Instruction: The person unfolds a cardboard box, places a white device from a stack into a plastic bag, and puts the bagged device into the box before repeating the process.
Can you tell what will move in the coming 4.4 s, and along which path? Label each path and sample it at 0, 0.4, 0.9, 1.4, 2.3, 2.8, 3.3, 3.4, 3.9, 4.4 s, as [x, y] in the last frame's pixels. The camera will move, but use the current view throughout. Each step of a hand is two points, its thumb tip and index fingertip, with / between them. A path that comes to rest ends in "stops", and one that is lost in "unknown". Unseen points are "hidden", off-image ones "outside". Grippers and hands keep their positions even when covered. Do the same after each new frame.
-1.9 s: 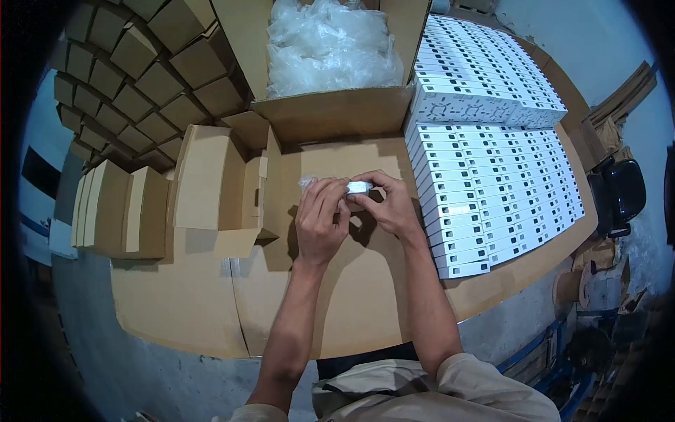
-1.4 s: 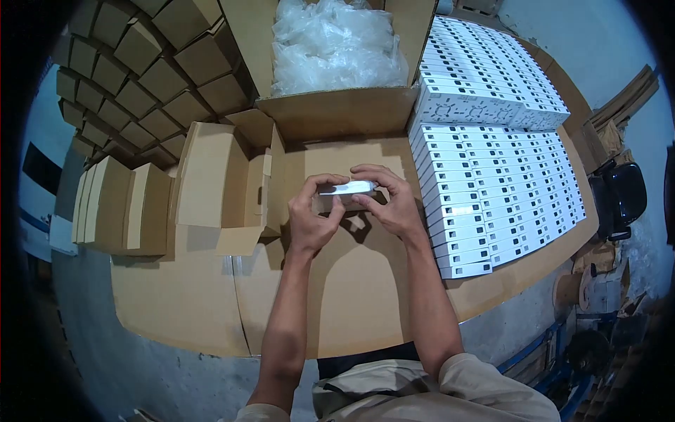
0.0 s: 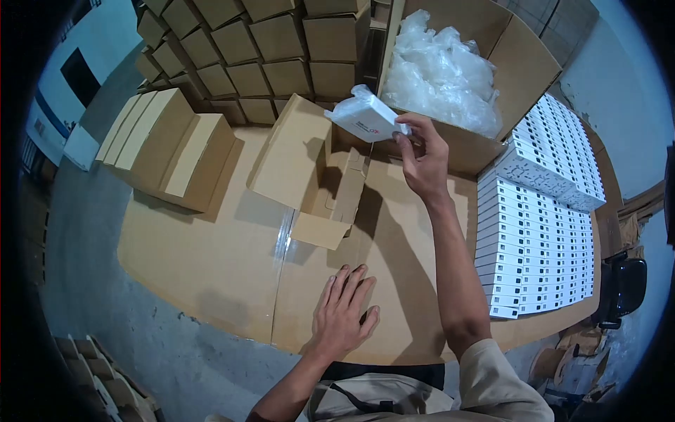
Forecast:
white device in a clear plastic bag: [366, 116] [356, 113] [347, 117] [347, 125] [356, 132] stops
left hand: [374, 309]/[371, 280] [374, 307]/[371, 280] [373, 307]/[370, 281] [373, 307]/[371, 281] [391, 286]/[392, 260] [419, 217]/[420, 195] [422, 211]/[424, 190] [421, 211]/[423, 190] unknown
right hand: [399, 135]/[399, 118] [386, 123]/[379, 108] [374, 122]/[363, 109] [366, 130]/[361, 120] [424, 164]/[405, 131] [548, 212]/[553, 178] [577, 220]/[590, 196] [575, 220]/[587, 195] [582, 217]/[585, 204] [581, 222]/[585, 209]

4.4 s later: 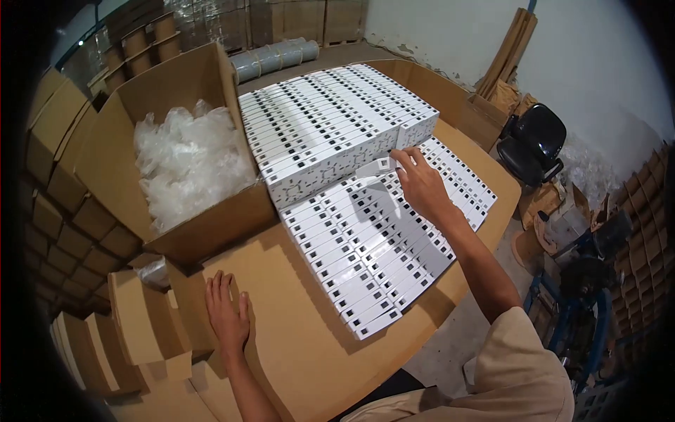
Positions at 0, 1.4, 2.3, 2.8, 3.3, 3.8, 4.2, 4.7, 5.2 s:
white square device with a red logo: [376, 169] [221, 272] [235, 277] [234, 279] [228, 280] stops
clear plastic bag: hidden hidden hidden hidden hidden hidden hidden [197, 152] [171, 141]
left hand: [241, 296]/[228, 278] [214, 289]/[208, 276] [226, 295]/[215, 280] [220, 301]/[209, 280] [201, 268]/[196, 258] [215, 177]/[210, 165] [205, 157]/[197, 153] [189, 153]/[193, 142] [175, 135]/[177, 129]
right hand: [400, 172]/[394, 156] [245, 281]/[240, 275] [256, 280]/[257, 269] [268, 284]/[257, 264] stops

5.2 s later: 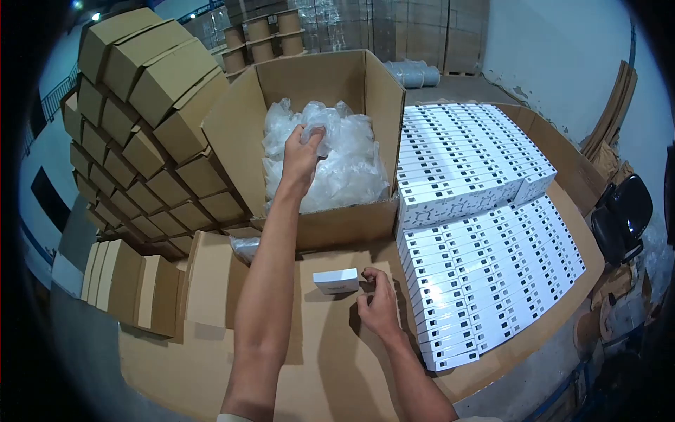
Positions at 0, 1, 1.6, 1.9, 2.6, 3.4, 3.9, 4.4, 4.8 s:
clear plastic bag: [315, 133] [345, 309] [349, 307] [345, 307] [343, 325] [348, 314] [359, 298] [340, 292] [340, 314]
left hand: [321, 128]/[323, 124] [336, 304]/[330, 291] [321, 298]/[329, 299] [315, 299]/[321, 301] [322, 299]/[325, 305] [313, 300]/[318, 305] [320, 314]/[326, 305] [315, 302]/[320, 296] [315, 308]/[323, 299]
right hand: [365, 295]/[368, 272] [364, 301]/[364, 297] [379, 297]/[378, 292] [368, 299]/[372, 293] [357, 307]/[359, 307] [379, 296]/[375, 305] [396, 297]/[385, 299] [378, 297]/[376, 295] [361, 304]/[372, 288]

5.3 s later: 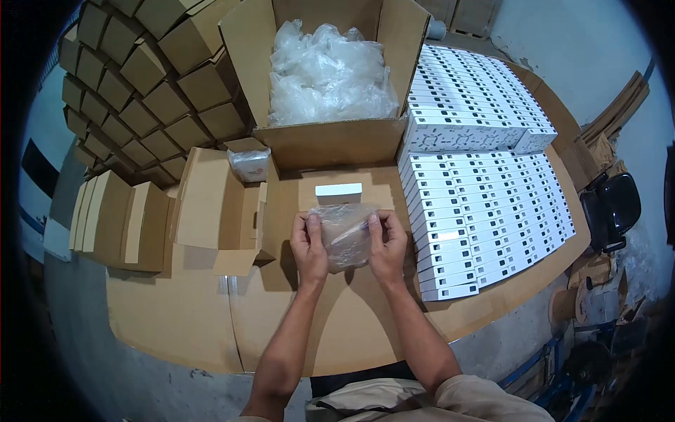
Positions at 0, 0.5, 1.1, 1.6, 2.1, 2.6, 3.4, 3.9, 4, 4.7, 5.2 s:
white square device with a red logo: [339, 194] [339, 194] [339, 194] [339, 194] [339, 194] [339, 194] [336, 194] [345, 180] [352, 173] [348, 185] [347, 198]
clear plastic bag: [345, 235] [345, 238] [352, 237] [352, 230] [341, 230] [338, 228] [332, 224] [334, 224] [335, 226] [338, 232] [337, 232]
left hand: [311, 216]/[321, 221] [309, 215]/[318, 221] [322, 221]/[325, 235] [352, 230]/[338, 217] [356, 237]/[341, 221] [357, 236]/[342, 221] [341, 232]/[322, 217] [342, 234]/[326, 218] [343, 235]/[328, 221] stops
right hand: [371, 216]/[367, 219] [367, 216]/[361, 222] [387, 213]/[380, 219] [369, 219]/[378, 208] [338, 220]/[346, 215] [346, 225]/[351, 221] [367, 203]/[358, 182] [364, 195]/[372, 176] [371, 191]/[384, 176] [375, 192]/[383, 184] [375, 193]/[379, 187]

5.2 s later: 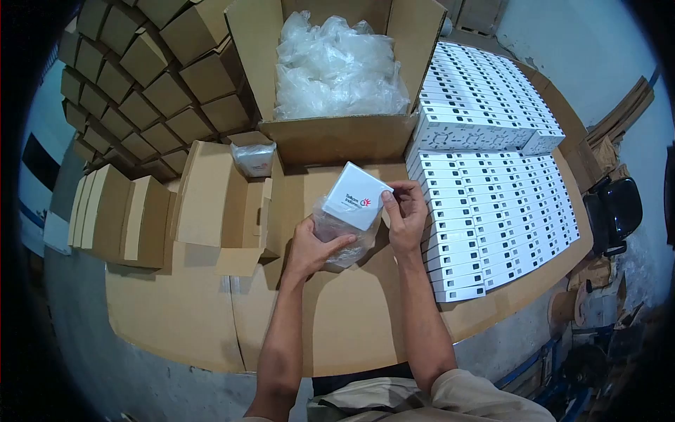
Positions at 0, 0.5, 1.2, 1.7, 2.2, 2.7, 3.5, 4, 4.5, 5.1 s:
white square device with a red logo: [356, 196] [353, 205] [346, 204] [347, 224] stops
clear plastic bag: [344, 231] [348, 233] [344, 233] [346, 220] [345, 216] [345, 213] [346, 219] stops
left hand: [353, 239]/[338, 219] [342, 219]/[338, 213] [310, 204]/[328, 206] [314, 203]/[328, 202] [314, 205]/[332, 202] [305, 202]/[324, 196] [332, 209]/[324, 218] [331, 206]/[319, 216] [331, 206]/[320, 215] [330, 211]/[311, 205]
right hand: [385, 192]/[389, 186] [380, 196]/[384, 190] [357, 215]/[367, 183] [365, 214]/[365, 205] [369, 204]/[368, 195] [358, 214]/[363, 185] [364, 209]/[367, 213] [367, 207]/[368, 202] [355, 221]/[355, 204] [354, 223]/[358, 208]

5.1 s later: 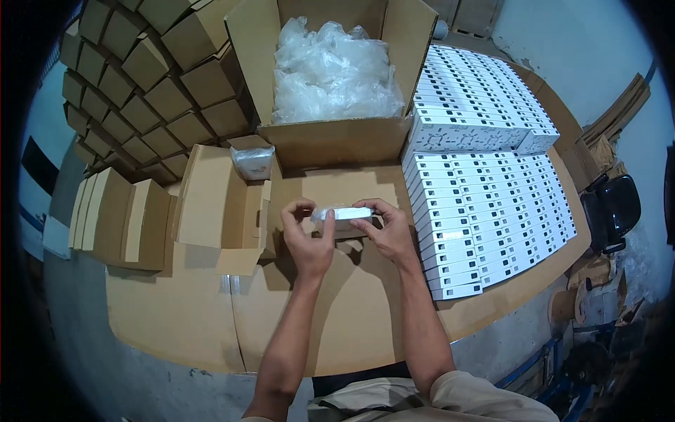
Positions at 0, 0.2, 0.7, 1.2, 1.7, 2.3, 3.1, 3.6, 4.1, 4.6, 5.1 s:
white square device with a red logo: [346, 220] [348, 218] [349, 220] [345, 221] [346, 219] [284, 149] [247, 161] [253, 172] stops
clear plastic bag: [344, 219] [345, 217] [348, 220] [344, 221] [343, 219] [279, 148] [244, 161] [251, 169] stops
left hand: [328, 212]/[309, 206] [346, 232]/[341, 225] [338, 225]/[339, 211] [334, 222]/[329, 206] [336, 232]/[312, 200] [328, 323]/[310, 292] [325, 320]/[313, 294] [326, 320]/[313, 293] [333, 305]/[319, 277] [343, 220]/[331, 195] [341, 209]/[332, 186]
right hand: [351, 223]/[355, 208] [352, 223]/[356, 208] [354, 224]/[355, 209] [362, 224]/[354, 209] [363, 220]/[359, 206] [304, 162]/[303, 144] [264, 158]/[253, 149] [265, 166]/[264, 160] [263, 171]/[264, 159] [475, 197]/[484, 158] [540, 159]/[544, 132]

